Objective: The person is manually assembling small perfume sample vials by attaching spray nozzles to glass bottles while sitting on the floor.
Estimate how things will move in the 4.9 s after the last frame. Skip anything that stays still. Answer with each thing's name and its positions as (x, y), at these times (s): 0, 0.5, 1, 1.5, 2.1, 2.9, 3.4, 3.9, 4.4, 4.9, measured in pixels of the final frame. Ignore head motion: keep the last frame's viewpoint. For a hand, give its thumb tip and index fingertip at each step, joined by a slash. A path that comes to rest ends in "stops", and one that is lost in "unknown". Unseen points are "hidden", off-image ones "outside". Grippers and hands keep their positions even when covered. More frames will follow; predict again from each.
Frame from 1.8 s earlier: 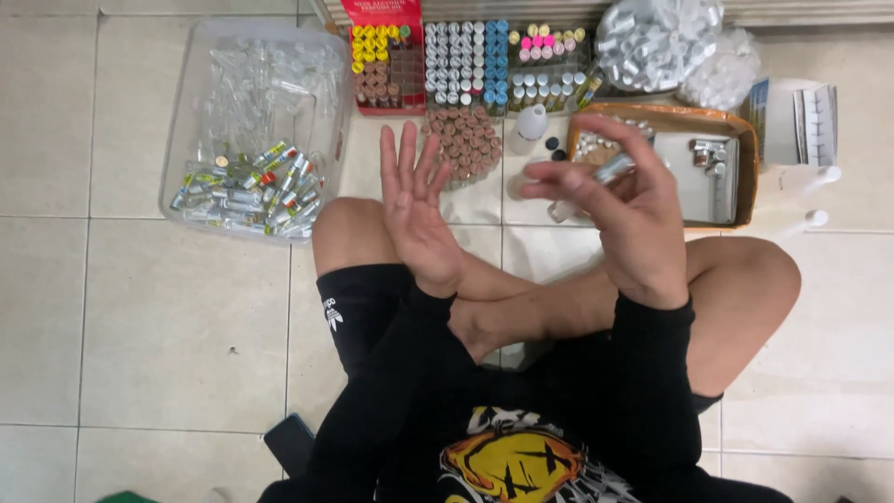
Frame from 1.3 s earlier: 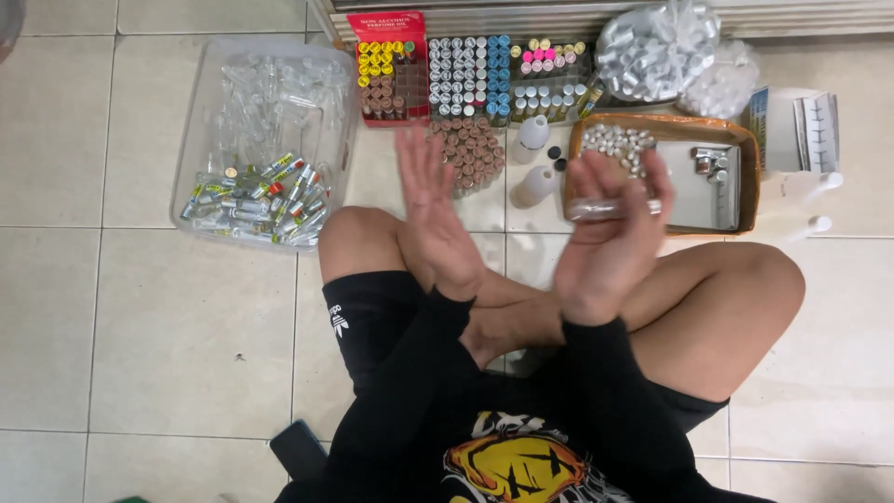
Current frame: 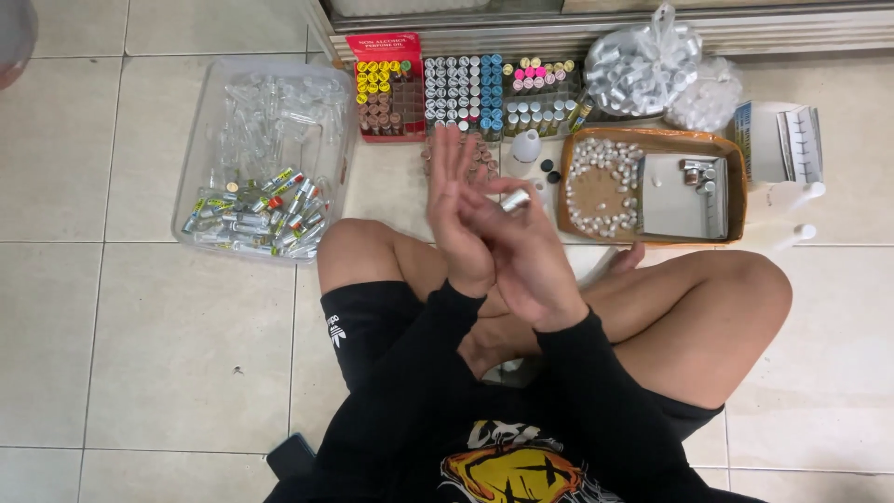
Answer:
clear glass vial with metallic cap: (508, 205) (551, 187) (645, 168) (617, 210) (594, 185) (598, 191) (565, 214) (468, 252) (503, 238) (565, 217)
left hand: (435, 182)/(417, 126) (439, 193)/(417, 131) (445, 189)/(439, 128) (458, 194)/(467, 138) (443, 195)/(437, 135) (400, 203)/(404, 146) (401, 209)/(410, 163) (419, 216)/(439, 179) (408, 221)/(418, 167) (383, 218)/(370, 166)
right hand: (527, 186)/(540, 172) (543, 186)/(559, 153) (642, 162)/(666, 138) (613, 209)/(653, 172) (583, 191)/(611, 148) (575, 191)/(624, 148) (568, 204)/(604, 176) (460, 250)/(478, 215) (503, 238)/(517, 200) (557, 221)/(580, 185)

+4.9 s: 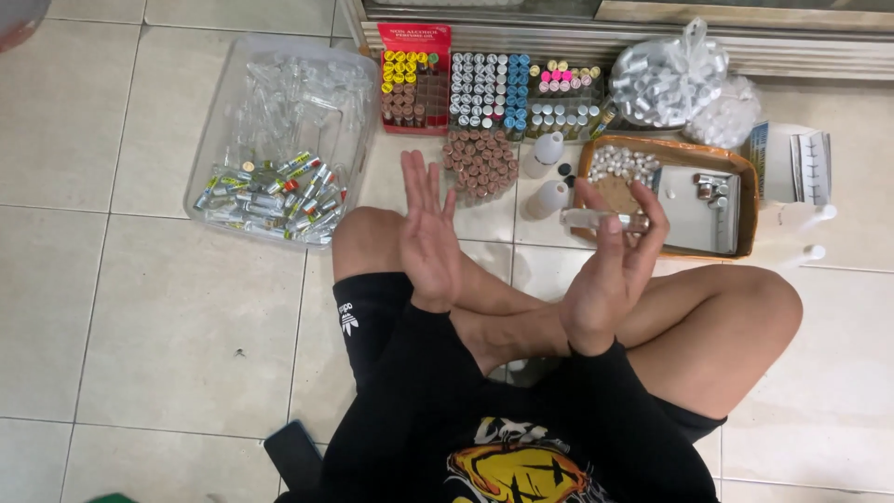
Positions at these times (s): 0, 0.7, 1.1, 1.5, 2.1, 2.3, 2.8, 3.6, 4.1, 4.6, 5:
clear glass vial with metallic cap: (605, 221) (549, 228) (548, 226) (565, 236) (499, 260) (589, 242) (550, 247) (514, 253) (520, 236) (574, 229) (560, 262)
left hand: (420, 209)/(408, 157) (430, 207)/(405, 153) (413, 216)/(404, 166) (428, 221)/(432, 169) (457, 219)/(478, 162) (422, 221)/(434, 162) (440, 224)/(463, 170) (467, 214)/(485, 154) (447, 203)/(457, 142) (412, 209)/(430, 153) (416, 214)/(440, 154)
right hand: (597, 225)/(622, 191) (550, 228)/(577, 183) (517, 245)/(544, 200) (525, 252)/(562, 209) (488, 269)/(529, 223) (555, 248)/(616, 208) (546, 255)/(593, 213) (495, 260)/(530, 213) (507, 242)/(540, 186) (565, 240)/(610, 195) (551, 261)/(574, 213)

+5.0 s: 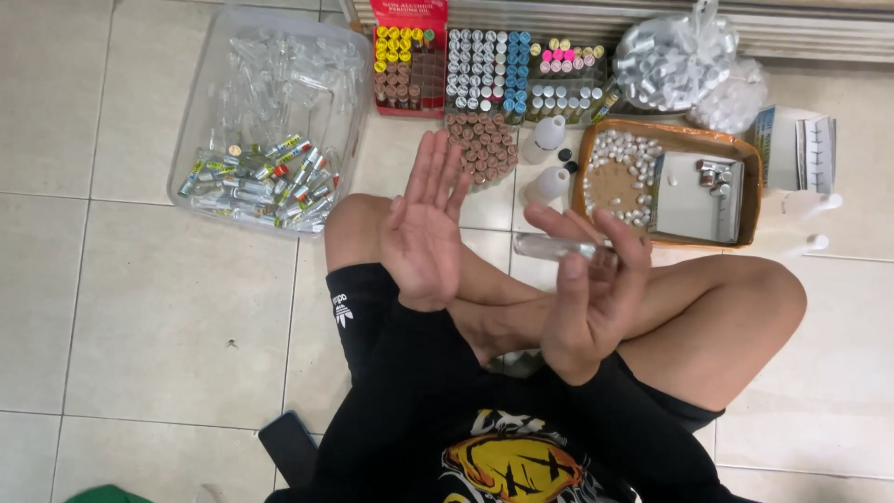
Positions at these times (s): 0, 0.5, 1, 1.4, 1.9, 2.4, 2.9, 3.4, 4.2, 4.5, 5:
clear glass vial with metallic cap: (563, 250) (479, 255) (536, 242) (485, 238) (503, 229) (505, 156) (438, 158) (446, 158) (444, 155) (450, 163) hidden
left hand: (409, 197)/(434, 132) (422, 194)/(479, 133) (420, 200)/(448, 125) (444, 214)/(464, 148) (496, 247)/(504, 217) (384, 175)/(390, 178) (365, 160)/(373, 168) (355, 152)/(364, 155) (347, 158)/(358, 159) stops
right hand: (554, 249)/(578, 198) (481, 277)/(488, 231) (535, 253)/(559, 207) (499, 249)/(508, 209) (537, 214)/(526, 207) (533, 152)/(532, 131) (446, 156)/(433, 148) (455, 169)/(449, 161) (459, 151)/(440, 156) (467, 154)/(451, 155) (464, 157)/(450, 153)

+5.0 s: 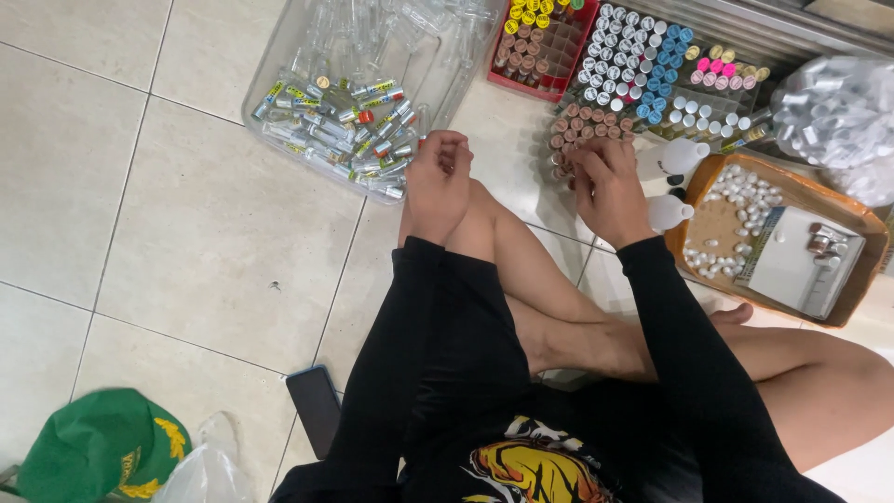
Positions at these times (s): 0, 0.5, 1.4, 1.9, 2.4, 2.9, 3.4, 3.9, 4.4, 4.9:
clear uncapped glass vial: hidden hidden hidden (446, 111) (564, 162) (583, 190) (606, 215) (655, 248) (717, 277) (721, 276)
white plastic squeeze bottle: (665, 212) (665, 212) (665, 212) (665, 212) (665, 212) (665, 212) (671, 219) (739, 242) (819, 257) (844, 256)
left hand: (459, 144)/(466, 144) (447, 104)/(451, 104) (428, 74)/(428, 77) (443, 102)/(451, 108) (554, 169)/(565, 153) (576, 196)/(582, 177) (596, 220)/(610, 199) (652, 251)/(663, 233) (723, 281)/(720, 263) (727, 280)/(726, 260)
right hand: (581, 166)/(567, 157) (579, 172)/(570, 161) (607, 254)/(595, 247) (662, 278)/(660, 266) (670, 251)/(698, 218) (647, 241)/(688, 195) (648, 228)/(668, 194) (692, 249)/(732, 201) (741, 267)/(805, 216) (763, 279)/(827, 221)

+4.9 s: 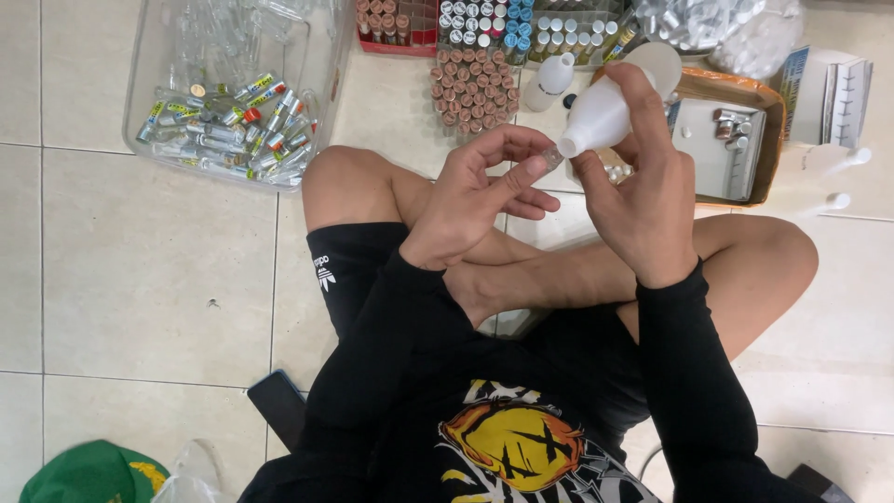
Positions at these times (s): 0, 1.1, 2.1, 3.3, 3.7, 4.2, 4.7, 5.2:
white plastic squeeze bottle: (619, 99) (631, 84) (644, 80) (637, 80) (638, 79) (637, 80) (630, 82) (577, 112)
right hand: (589, 153)/(608, 74) (601, 146)/(617, 59) (609, 143)/(626, 55) (602, 149)/(620, 56) (603, 144)/(621, 55) (601, 147)/(619, 56) (598, 152)/(613, 55) (553, 136)/(578, 70)

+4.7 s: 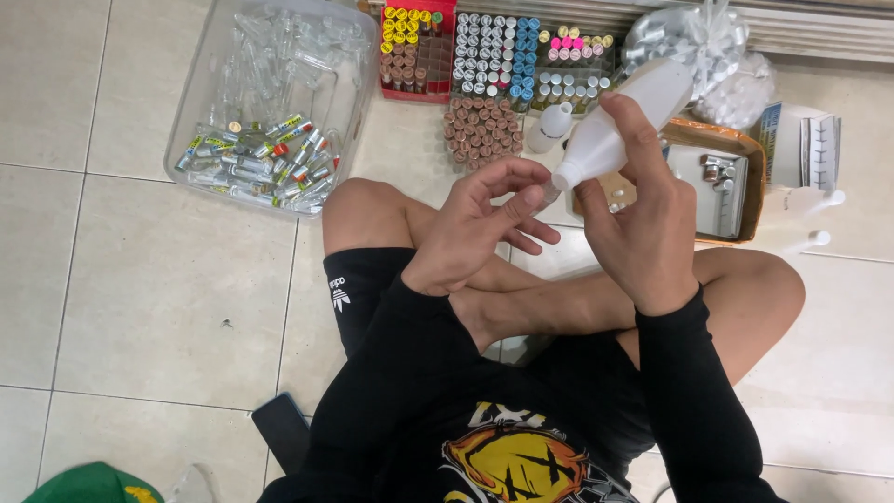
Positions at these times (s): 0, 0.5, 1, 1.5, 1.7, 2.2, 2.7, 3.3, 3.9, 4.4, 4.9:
clear uncapped glass vial: (546, 196) (543, 196) (537, 187) (542, 184) (554, 188) (571, 186) (573, 178) (558, 179) (539, 194) (539, 199) (520, 209)
white plastic squeeze bottle: (622, 123) (577, 150) (556, 168) stops
small white roller plug: hidden hidden hidden hidden hidden hidden hidden (641, 120) (560, 188) (556, 193) (531, 207)
left hand: (541, 192)/(551, 179) (536, 187)/(552, 176) (532, 180)/(549, 175) (538, 175)/(553, 171) (551, 179)/(565, 177) (571, 180)/(578, 177) (578, 173)/(579, 173) (561, 170)/(564, 173) (520, 194)/(550, 192) (519, 176)/(532, 218) (504, 174)/(506, 212)
right hand: (597, 182)/(606, 101) (556, 170)/(577, 115) (540, 170)/(556, 148) (537, 174)/(562, 148) (542, 198)/(572, 162) (654, 164)/(644, 153) (616, 148)/(614, 140) (637, 125)/(645, 115) (577, 198)/(566, 182) (574, 200)/(571, 202) (537, 204)/(547, 215)

